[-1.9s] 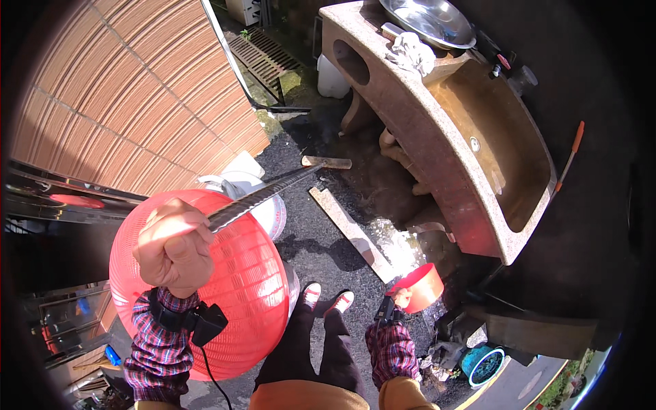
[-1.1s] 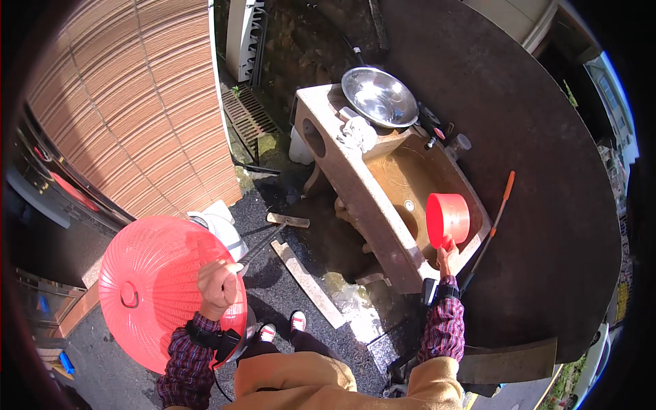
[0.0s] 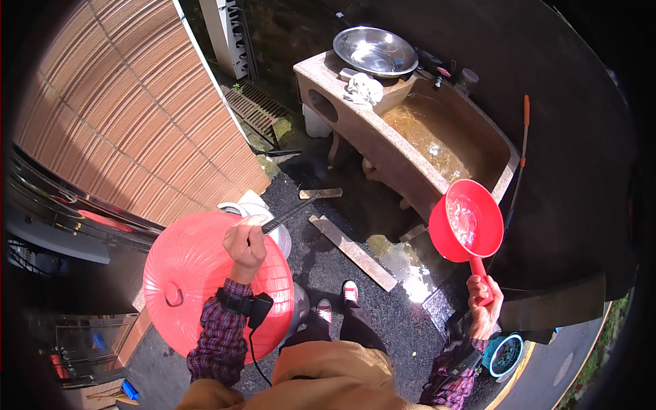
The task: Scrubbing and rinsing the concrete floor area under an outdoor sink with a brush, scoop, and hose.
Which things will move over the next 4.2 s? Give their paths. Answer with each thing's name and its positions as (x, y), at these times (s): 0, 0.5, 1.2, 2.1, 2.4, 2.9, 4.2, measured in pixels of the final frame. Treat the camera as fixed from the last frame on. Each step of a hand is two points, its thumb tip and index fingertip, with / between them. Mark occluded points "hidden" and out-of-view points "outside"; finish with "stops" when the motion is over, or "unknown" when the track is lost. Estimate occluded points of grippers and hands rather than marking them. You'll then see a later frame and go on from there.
red plastic water scoop: (467, 223) (399, 300) (397, 247) (382, 304) (382, 265) (400, 249) (475, 280)
long-handled floor scrub brush: (288, 213) (281, 213) (282, 231) (287, 241) (298, 230) (285, 223) (273, 236)
left hand: (253, 224)/(257, 220) (230, 248)/(235, 244) (242, 250)/(247, 245) (259, 270)/(263, 267) (268, 266)/(273, 263) (254, 267)/(259, 264) (248, 283)/(253, 278)
right hand: (491, 278)/(476, 271) (408, 306)/(407, 303) (402, 279)/(394, 275) (399, 310)/(393, 310) (408, 262)/(409, 264) (405, 252)/(404, 252) (444, 303)/(464, 298)

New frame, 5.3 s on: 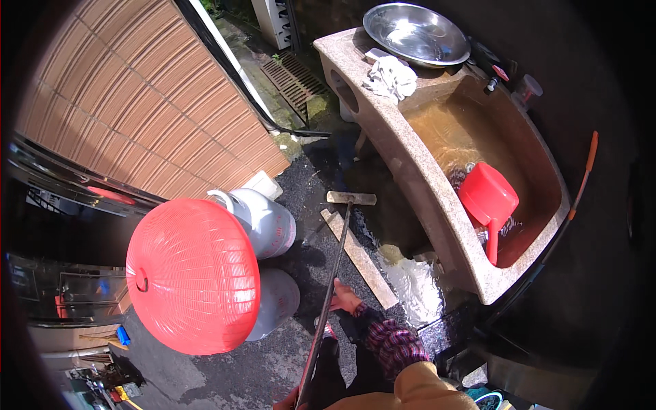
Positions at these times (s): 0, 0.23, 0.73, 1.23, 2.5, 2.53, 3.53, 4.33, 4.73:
red plastic water scoop: (489, 199) (489, 199) (489, 199) (489, 199) (489, 199) (489, 199) (479, 195) (521, 172) (515, 129)
long-handled floor scrub brush: (331, 288) (327, 272) (326, 231) (327, 196) (320, 224) (323, 214) (292, 260) (279, 268) (278, 267)
left hand: (305, 403)/(301, 390) (306, 397)/(303, 391) (321, 340)/(325, 336) (331, 289)/(329, 283) (325, 321)/(321, 314) (325, 314)/(320, 306) (275, 347)/(280, 338) (264, 344)/(268, 336) (263, 344)/(267, 335)
right hand: (338, 278)/(337, 282) (322, 275)/(324, 279) (325, 242)/(327, 245) (329, 198)/(331, 201) (324, 228)/(328, 227) (324, 221)/(328, 220) (471, 238)/(471, 234) (537, 181)/(533, 187) (571, 189)/(543, 182)

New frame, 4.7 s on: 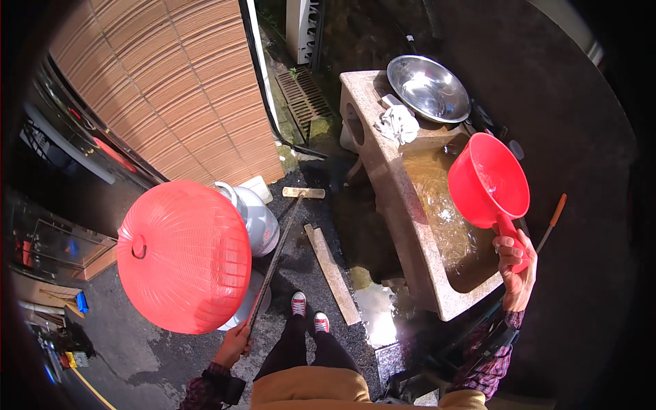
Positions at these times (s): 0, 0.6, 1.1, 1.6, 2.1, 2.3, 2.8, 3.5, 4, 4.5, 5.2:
red plastic water scoop: (489, 184) (342, 254) (341, 208) (337, 206) (464, 197) (479, 230) (481, 246) (495, 328) (494, 334) (512, 258) (478, 239)
long-handled floor scrub brush: (275, 260) (271, 234) (268, 231) (272, 240) (286, 281) (287, 292) (296, 295) (296, 293) (291, 296) (286, 299) (318, 290)
left hand: (248, 327)/(252, 321) (243, 326)/(243, 333) (232, 340)/(232, 332) (243, 331)/(248, 329) (271, 359)/(271, 346) (275, 360)/(275, 355) (280, 358)/(281, 352) (264, 351)/(266, 346) (265, 352)/(266, 345) (267, 357)/(268, 346) (309, 362)/(305, 340)
right hand: (523, 232)/(502, 225) (354, 254)/(346, 257) (334, 195)/(334, 198) (348, 226)/(340, 226) (467, 238)/(465, 236) (468, 256)/(472, 258) (498, 266)/(492, 266) (495, 364)/(492, 357) (492, 369)/(487, 361) (511, 291)/(509, 290) (466, 258)/(477, 245)

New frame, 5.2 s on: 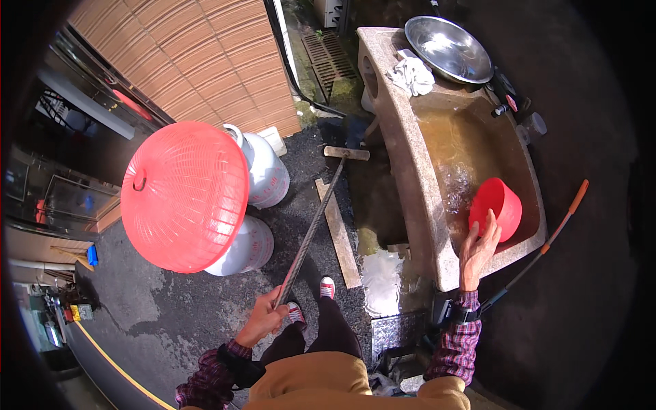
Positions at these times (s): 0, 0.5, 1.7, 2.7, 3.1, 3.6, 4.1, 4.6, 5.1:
red plastic water scoop: (496, 209) (474, 202) stops
long-handled floor scrub brush: (311, 232) (338, 227) (320, 341) (315, 296) (309, 288) (318, 298) (316, 301) (355, 317) (368, 315)
left hand: (288, 310)/(290, 286) (303, 332)/(303, 327) (227, 403)/(229, 404) (212, 369)/(212, 362) (216, 368)/(215, 365) (238, 387)/(239, 382) (221, 385)/(221, 378) (258, 371)/(260, 364) (256, 364)/(258, 358)
right hand: (479, 223)/(493, 211) (332, 232)/(348, 226) (301, 348)/(313, 348) (285, 311)/(292, 313) (283, 306)/(289, 307) (295, 316)/(302, 316) (288, 322)/(295, 323) (341, 322)/(348, 325) (340, 319)/(348, 323)

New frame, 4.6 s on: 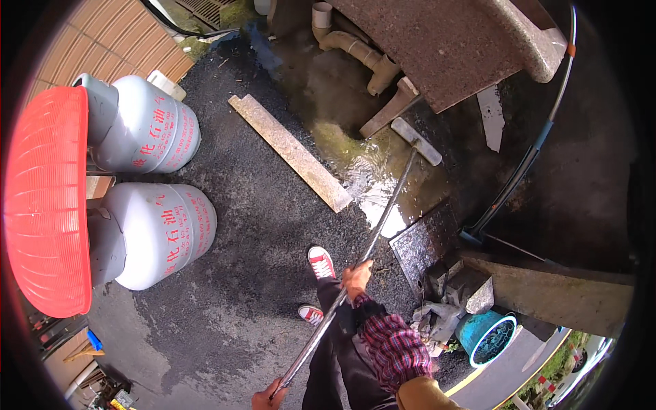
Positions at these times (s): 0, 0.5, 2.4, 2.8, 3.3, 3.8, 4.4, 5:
long-handled floor scrub brush: (368, 251) (385, 239) (359, 247) (350, 254) (363, 279) (371, 290) (379, 290) (377, 275)
left hand: (279, 395)/(275, 384) (268, 392)/(265, 381) (187, 375)/(187, 368) (188, 383)/(188, 378) (182, 403)/(185, 392) (183, 393)/(177, 386) (167, 381)/(159, 372) (176, 368)/(163, 365)
right hand: (351, 267)/(363, 267) (348, 264)/(362, 263) (331, 258)/(339, 262) (319, 275)/(329, 276) (311, 295)/(323, 294) (314, 302)/(323, 302) (321, 300)/(327, 303) (326, 281)/(332, 284)

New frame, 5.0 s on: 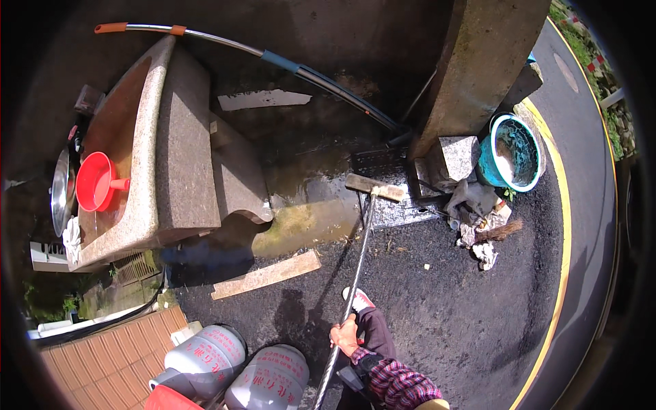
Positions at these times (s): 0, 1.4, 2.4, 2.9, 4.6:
long-handled floor scrub brush: (354, 285) (326, 308) (334, 290) (347, 279) (354, 247)
left hand: outside outside outside outside (432, 398)/(440, 403)
right hand: (337, 323)/(346, 318) (311, 339)/(321, 338) (337, 316)/(345, 311) (349, 309)/(356, 305) (363, 280)/(369, 276)

